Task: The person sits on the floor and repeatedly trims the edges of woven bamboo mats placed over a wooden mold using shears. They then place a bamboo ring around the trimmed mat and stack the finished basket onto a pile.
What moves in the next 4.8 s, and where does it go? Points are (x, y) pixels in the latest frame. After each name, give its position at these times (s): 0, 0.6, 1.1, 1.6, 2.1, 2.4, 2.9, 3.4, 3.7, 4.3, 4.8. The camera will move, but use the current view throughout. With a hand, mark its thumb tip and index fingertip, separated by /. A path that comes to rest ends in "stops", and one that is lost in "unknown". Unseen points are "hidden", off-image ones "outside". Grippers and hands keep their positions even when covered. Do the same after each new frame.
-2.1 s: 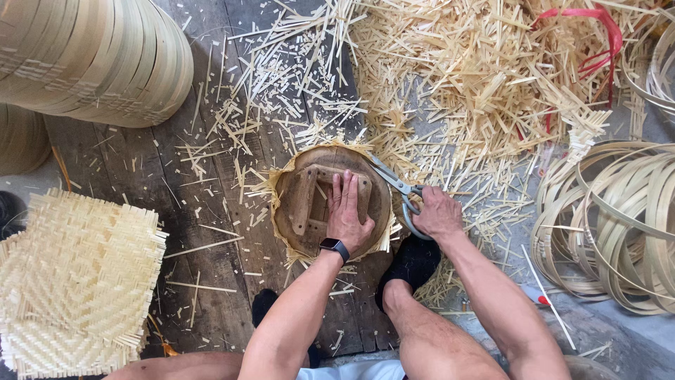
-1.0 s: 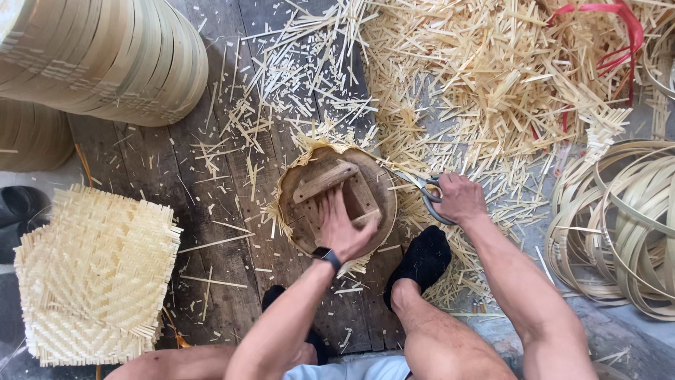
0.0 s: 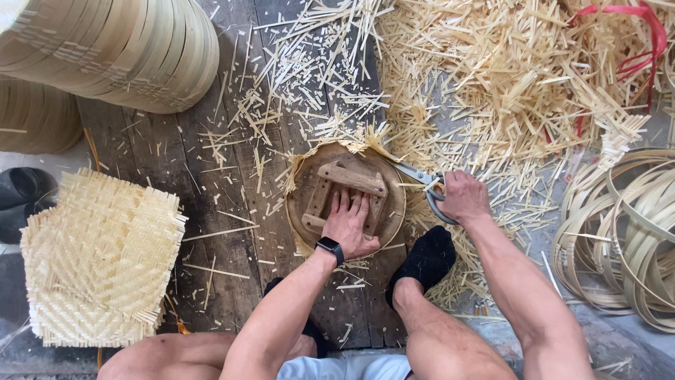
grey metal shears: (428, 182) (407, 171) (400, 170) (398, 174) (399, 178) (422, 182) (422, 181) (420, 180) (397, 170) (411, 177) (411, 178)
round wooden mold: (346, 199) (345, 203) (345, 206) (341, 208) (343, 210) (344, 212) (341, 213) (340, 212) (341, 212) (340, 214) (339, 218)
round woven bamboo basket: (346, 199) (345, 203) (345, 206) (341, 208) (343, 210) (344, 212) (341, 213) (340, 212) (341, 212) (340, 214) (339, 218)
left hand: (375, 239)/(363, 190) (362, 252)/(367, 199) (348, 257)/(365, 212) (381, 214)/(343, 179) (376, 230)/(356, 186) (371, 240)/(366, 192) (356, 249)/(370, 204) (366, 235)/(348, 196) (380, 219)/(343, 190) (369, 243)/(353, 198) (356, 257)/(357, 208)
right hand: (433, 187)/(450, 184) (412, 179)/(434, 162) (410, 180)/(435, 173) (415, 185)/(434, 184) (440, 172)/(433, 167) (434, 193)/(453, 179) (432, 185)/(444, 178) (432, 186)/(442, 179) (414, 185)/(424, 166) (419, 182)/(434, 180) (420, 183)/(433, 180)

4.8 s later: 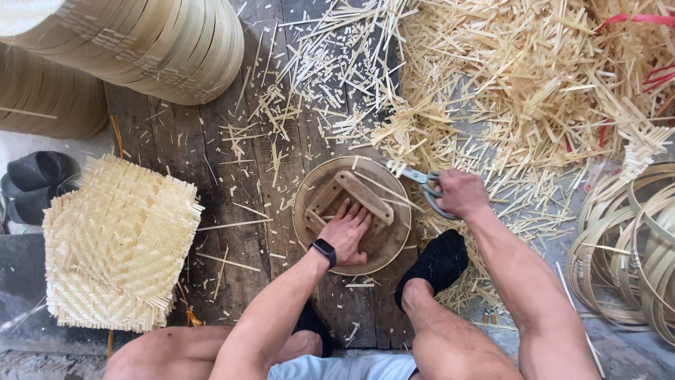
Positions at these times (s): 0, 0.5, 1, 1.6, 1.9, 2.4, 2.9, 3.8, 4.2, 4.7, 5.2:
grey metal shears: (425, 180) (484, 168) stops
round wooden mold: (351, 214) (357, 211) (358, 208) (350, 215) (352, 214) (356, 213) (364, 182) (344, 171) (382, 178) (382, 187) hidden
round woven bamboo basket: (351, 214) (357, 211) (358, 208) (350, 215) (352, 214) (356, 213) (364, 182) (326, 171) (355, 172) (290, 159) (355, 186)
left hand: (365, 255)/(369, 206) (379, 178)/(375, 177) (386, 167)/(382, 159) (316, 176)/(311, 172) (317, 176)/(310, 173) (302, 215)/(301, 227) (341, 234)/(342, 240) (309, 203)/(303, 194) (325, 179)/(316, 153) (212, 124)/(219, 158) (300, 133)/(303, 149)
right hand: (434, 185)/(447, 183) (461, 204)/(480, 192) (407, 208)/(410, 211) (414, 215)/(417, 211) (408, 222)/(415, 215) (410, 224)/(418, 211) (416, 211)/(420, 209) (339, 190)/(351, 169) (389, 188)/(377, 175) (408, 208)/(403, 183) (438, 219)/(430, 214)

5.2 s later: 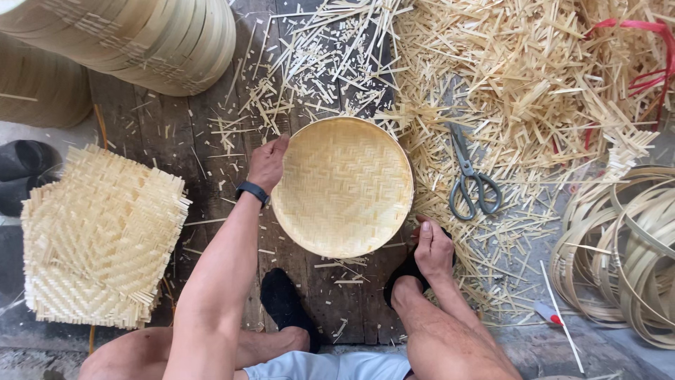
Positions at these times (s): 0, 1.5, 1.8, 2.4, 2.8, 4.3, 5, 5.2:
round woven bamboo basket: (342, 187) outside outside outside stops
square woven bamboo mat: (114, 222) (114, 222) (114, 222) (98, 238) (89, 240) (333, 180) stops
left hand: (285, 133)/(289, 149) outside outside (180, 228)/(138, 209) (149, 219)/(148, 219) (277, 197)/(269, 200) (277, 199)/(270, 195) (280, 199)/(272, 193)
right hand: (424, 222)/(416, 216) (422, 214)/(422, 213) (421, 212)/(421, 210) (413, 206)/(406, 217) (384, 221)/(379, 235) (331, 228)/(332, 190) stops

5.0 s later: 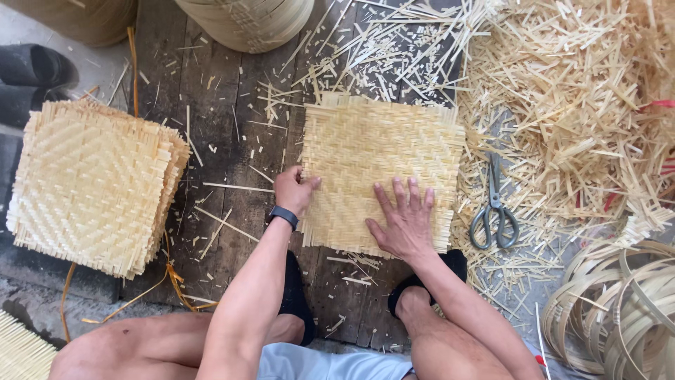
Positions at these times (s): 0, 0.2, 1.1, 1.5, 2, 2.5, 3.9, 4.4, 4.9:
thin bamboo ring: hidden hidden outside (609, 182) (444, 214) (425, 186) (379, 169) (380, 172) (375, 175)
left hand: (319, 176)/(311, 170) (319, 177)/(309, 169) (311, 154)/(278, 134) (422, 133)/(445, 141) (334, 141)/(344, 165) (315, 146)/(318, 177) (314, 169)/(310, 160) (315, 170)/(313, 165) (319, 150)/(311, 139)
right hand: (368, 221)/(378, 183) (371, 221)/(380, 182) outside (578, 322)/(574, 309) (606, 204)/(589, 178) (554, 200)/(524, 215) (446, 177)/(454, 172) (447, 180)/(454, 175) (417, 189)/(435, 171)

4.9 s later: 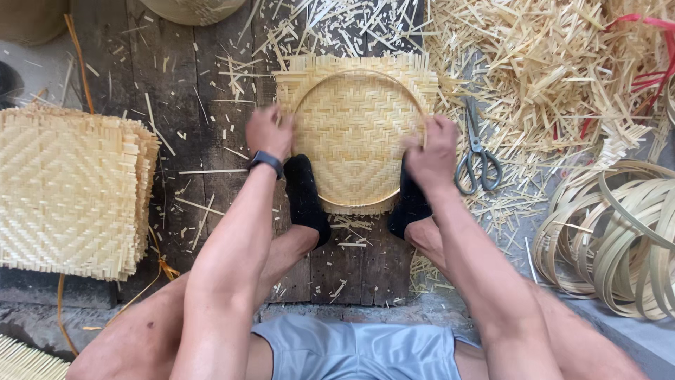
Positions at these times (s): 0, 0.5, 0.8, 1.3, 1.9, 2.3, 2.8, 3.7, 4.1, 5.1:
square woven bamboo mat: (356, 134) (365, 130) (367, 130) (362, 141) (362, 146) (364, 145) (364, 145) (359, 146) (358, 105) (382, 130)
thin bamboo ring: (356, 138) (365, 138) (367, 139) (361, 147) (361, 150) (363, 148) (363, 148) (361, 148) (357, 108) (384, 125)
left hand: (296, 119)/(286, 109) (356, 69)/(356, 67) (358, 69)/(359, 62) (354, 72)/(347, 82) (359, 71)/(350, 84) (368, 65)/(357, 84) (365, 64)/(357, 78) (296, 97)/(299, 125) (287, 74)/(277, 79) (283, 82)/(310, 82)
right hand: (400, 146)/(416, 125) (329, 200)/(335, 161) (324, 197)/(332, 163) (374, 73)/(374, 71) (415, 83)/(409, 108) (413, 83)/(411, 114) (418, 72)/(417, 88) (328, 59)/(340, 53) (525, 106)/(531, 107) (517, 122)/(482, 109)

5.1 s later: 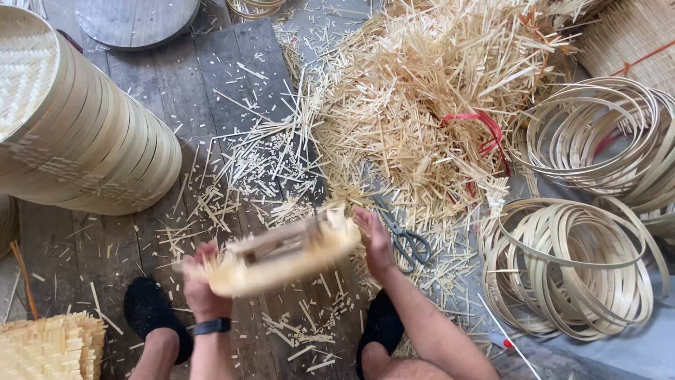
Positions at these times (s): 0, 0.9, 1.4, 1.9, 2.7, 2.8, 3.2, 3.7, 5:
grey metal shears: (399, 232) (399, 232) (399, 232) (383, 253) (358, 262) (345, 252) (348, 250) (336, 240) (351, 250)
round wooden mold: (283, 246) (293, 282) (296, 284) (289, 278) (287, 278) (288, 277) (288, 278) (291, 281) (290, 288)
square woven bamboo mat: (283, 264) (292, 281) (296, 284) (290, 276) (289, 277) (289, 277) (288, 279) (291, 282) (289, 289)
thin bamboo ring: (283, 260) (293, 283) (296, 284) (289, 278) (287, 278) (288, 277) (288, 278) (291, 280) (290, 288)
left hand: (189, 260)/(217, 250) (284, 301)/(255, 282) (297, 275)/(266, 270) (322, 281)/(301, 250) (323, 286)/(302, 252) (321, 287)/(302, 252) (315, 298)/(310, 260) (311, 310)/(315, 271) (319, 317)/(301, 273)
right hand: (372, 221)/(348, 219) (296, 273)/(279, 249) (356, 248)/(360, 237) (388, 280)/(394, 267) (360, 271)/(375, 265) (355, 262)/(368, 254) (356, 259)/(370, 246) (349, 246)/(358, 235) (361, 251)/(368, 245)

